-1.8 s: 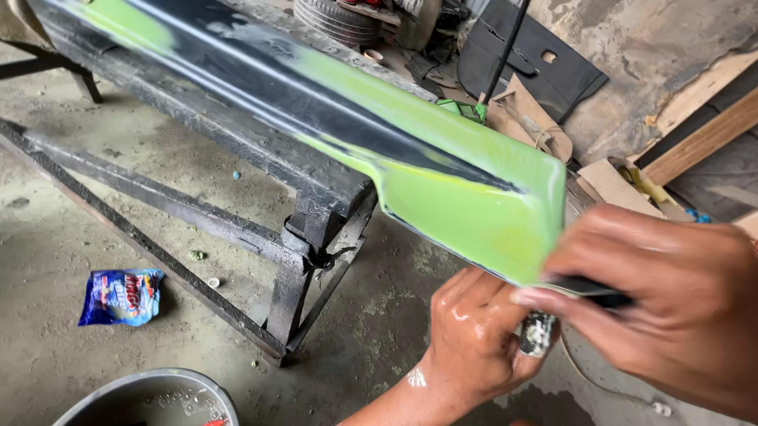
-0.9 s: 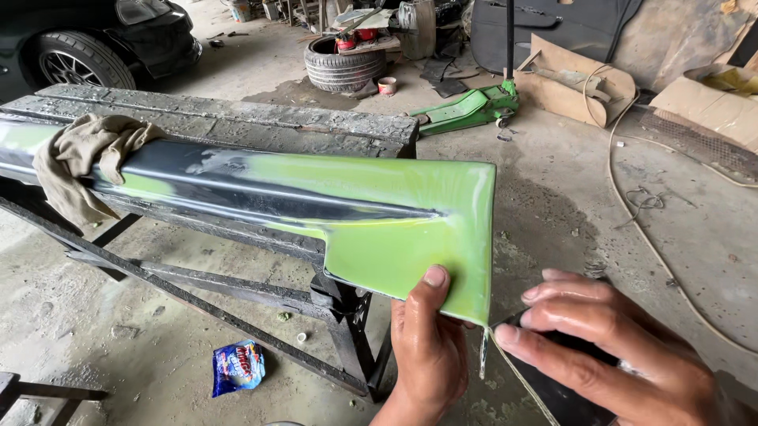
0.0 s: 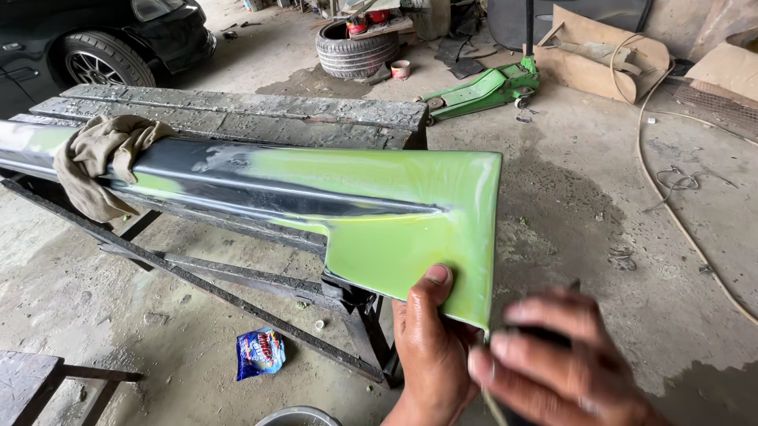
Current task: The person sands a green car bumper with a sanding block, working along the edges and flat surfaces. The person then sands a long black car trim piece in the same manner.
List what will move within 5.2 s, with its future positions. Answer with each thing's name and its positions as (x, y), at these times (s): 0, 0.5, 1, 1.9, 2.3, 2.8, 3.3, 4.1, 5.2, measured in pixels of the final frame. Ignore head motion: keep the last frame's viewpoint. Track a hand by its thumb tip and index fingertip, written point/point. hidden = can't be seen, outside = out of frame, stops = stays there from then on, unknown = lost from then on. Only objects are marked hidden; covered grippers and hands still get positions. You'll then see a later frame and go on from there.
long green and black car trim panel: (329, 193) (339, 193) (343, 197) (340, 194) (340, 198) (343, 195) (351, 193) (355, 194) (351, 186)
dark sandpaper sanding block: (527, 361) (612, 380) (568, 319) (546, 347) (542, 384) (543, 408) (578, 346) (483, 387) (531, 246)
left hand: (436, 285)/(441, 277) (444, 283)/(434, 254) (445, 283)/(442, 267) (449, 308)/(440, 290) (436, 292)/(435, 278) (433, 286)/(434, 274) (428, 287)/(434, 283) (429, 288)/(439, 290) (413, 280)/(422, 277)
right hand: (483, 391)/(476, 370) (560, 371)/(563, 342) (505, 339)/(520, 332) (482, 374)/(522, 373) (483, 400)/(516, 389) (473, 404)/(515, 388) (564, 346)/(558, 331) (471, 399)/(475, 376) (532, 304)/(521, 235)

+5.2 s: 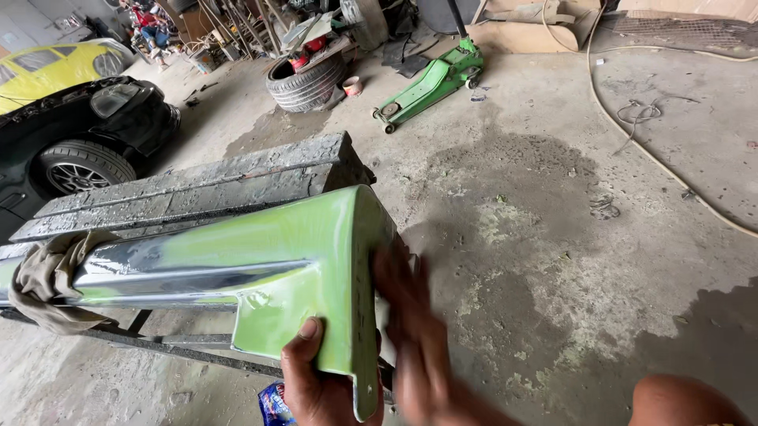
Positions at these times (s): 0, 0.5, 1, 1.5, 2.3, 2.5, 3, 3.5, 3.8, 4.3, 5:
long green and black car trim panel: (249, 254) (247, 263) (248, 266) (242, 264) (249, 261) (245, 262) (245, 260) (247, 265) (241, 268) (227, 280) (225, 282)
dark sandpaper sanding block: (391, 272) (365, 215) (382, 243) (385, 264) (392, 263) (383, 282) (376, 279) (382, 283) (383, 265) (363, 320) (338, 360)
left hand: (311, 330)/(329, 320) (319, 335)/(327, 316) (322, 334)/(331, 324) (316, 335)/(333, 320) (316, 337)/(327, 330) (319, 337)/(351, 304) (317, 339)/(340, 304) (314, 344)/(331, 322) (309, 339)/(330, 338) (317, 342)/(327, 322) (329, 343)/(332, 314)
right hand: (403, 328)/(381, 264) (387, 250)/(372, 198) (394, 273)/(385, 223) (396, 308)/(385, 257) (403, 293)/(394, 245) (398, 328)/(383, 279) (395, 327)/(378, 279) (394, 325)/(380, 271) (394, 305)/(383, 253) (382, 376)/(363, 293) (377, 406)/(328, 355)

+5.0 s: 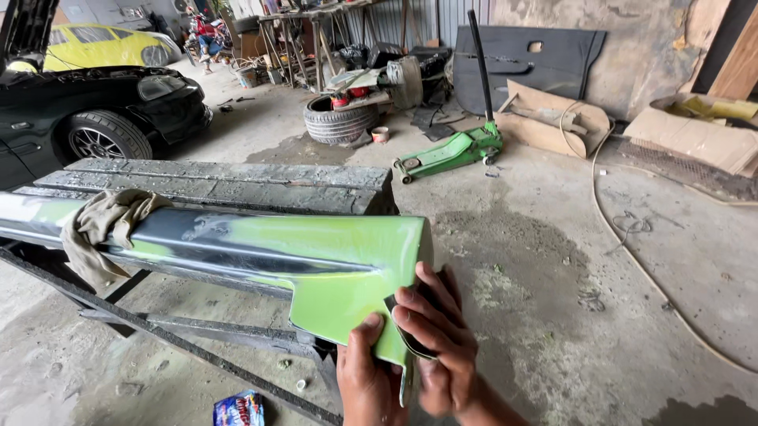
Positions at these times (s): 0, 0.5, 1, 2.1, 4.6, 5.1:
dark sandpaper sanding block: (409, 325) (435, 229) (437, 243) (436, 257) hidden hidden
right hand: (435, 367)/(400, 320) (442, 232)/(416, 212) (444, 262)/(423, 239) (443, 286)/(425, 246) unknown

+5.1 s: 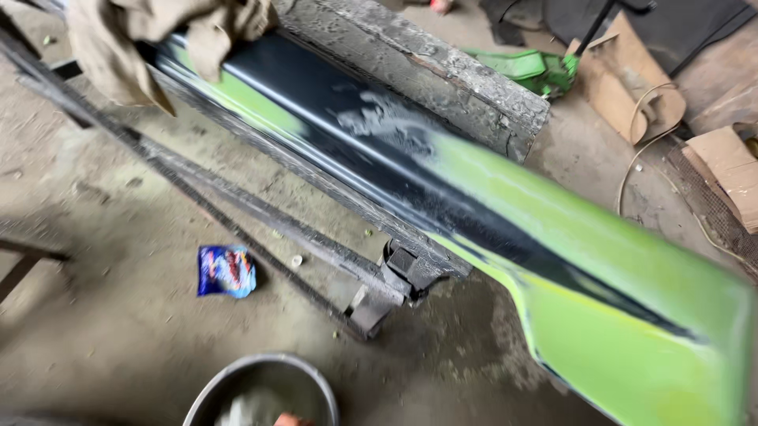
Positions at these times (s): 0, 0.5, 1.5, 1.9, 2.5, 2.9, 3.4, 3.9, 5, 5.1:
long green and black car trim panel: (509, 231) (509, 231) (518, 243) (514, 237) (519, 219) (509, 204) (499, 223) (497, 199) (523, 224) (502, 212)
dark sandpaper sanding block: hidden outside outside outside (597, 259) (525, 238) (430, 184) (575, 248) (693, 275) (547, 181)

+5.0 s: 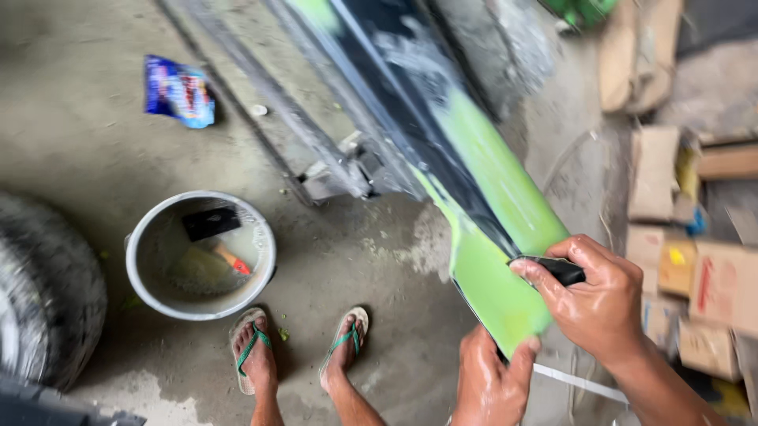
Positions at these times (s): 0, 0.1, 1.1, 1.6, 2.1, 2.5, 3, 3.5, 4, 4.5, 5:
long green and black car trim panel: (480, 183) (469, 168) (455, 161) (464, 148) (476, 175) (476, 172) (467, 192) (467, 192) (473, 196) stops
dark sandpaper sanding block: (554, 270) (509, 180) (372, 91) (461, 181) (386, 119) (488, 229) (604, 374) outside (539, 354) (524, 338) (523, 321)
left hand: (533, 345)/(522, 354) (530, 347)/(523, 352) (495, 329)/(490, 327) (464, 346)/(463, 320) (499, 365)/(501, 351) (509, 368)/(501, 359) (535, 382)/(501, 378) outside (477, 255)/(476, 245) (476, 253)/(474, 281) (477, 254)/(480, 274)
right hand: (520, 270)/(550, 272) (464, 204)/(491, 198) (339, 109)/(378, 95) (421, 173)/(459, 158) (361, 144)/(393, 124) (456, 247)/(478, 231) (602, 373)/(597, 351) outside (527, 397)/(532, 349) (506, 381)/(509, 320) (510, 369)/(509, 311)

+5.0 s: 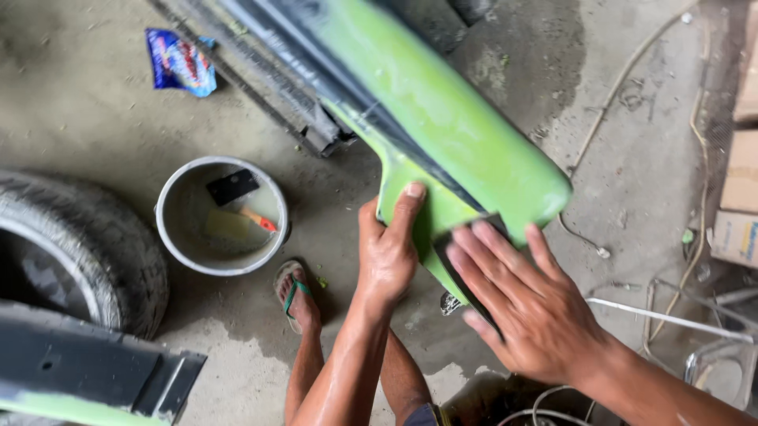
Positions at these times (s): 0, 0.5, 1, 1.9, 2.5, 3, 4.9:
long green and black car trim panel: (432, 121) (437, 120) (434, 121) (439, 119) (435, 116) (431, 121) (446, 134)
dark sandpaper sanding block: (476, 266) (441, 260) (476, 295) (452, 260) (439, 269) (462, 313) (476, 323)
left hand: (415, 192)/(427, 214) (422, 191)/(432, 215) (425, 184)/(435, 212) (428, 192)/(437, 211) (424, 188)/(426, 217) (421, 187)/(432, 215) (442, 183)/(432, 217)
right hand: (464, 320)/(453, 256) (429, 311)/(416, 250) (471, 339)/(453, 281) (471, 298)/(426, 234) (445, 313)/(422, 242) (488, 355)/(446, 298) (522, 324)/(498, 287)

